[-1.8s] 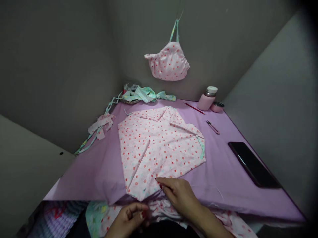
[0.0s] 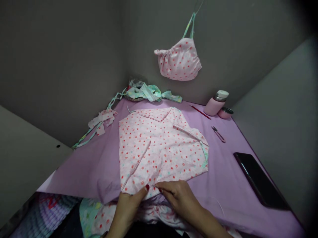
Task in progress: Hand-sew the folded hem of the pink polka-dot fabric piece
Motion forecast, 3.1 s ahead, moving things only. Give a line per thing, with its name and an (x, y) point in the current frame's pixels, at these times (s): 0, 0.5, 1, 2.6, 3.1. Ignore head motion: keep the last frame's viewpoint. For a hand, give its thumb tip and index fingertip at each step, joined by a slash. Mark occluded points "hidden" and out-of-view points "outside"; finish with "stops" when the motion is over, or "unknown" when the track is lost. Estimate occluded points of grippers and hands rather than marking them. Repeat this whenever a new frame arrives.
left hand: (148, 184)/(142, 173) (148, 184)/(145, 176) (150, 185)/(146, 176) (150, 186)/(147, 175) (149, 186)/(148, 178)
right hand: (161, 189)/(152, 189) (163, 189)/(156, 195) (162, 195)/(158, 195) (158, 187)/(152, 191) (159, 189)/(152, 193)

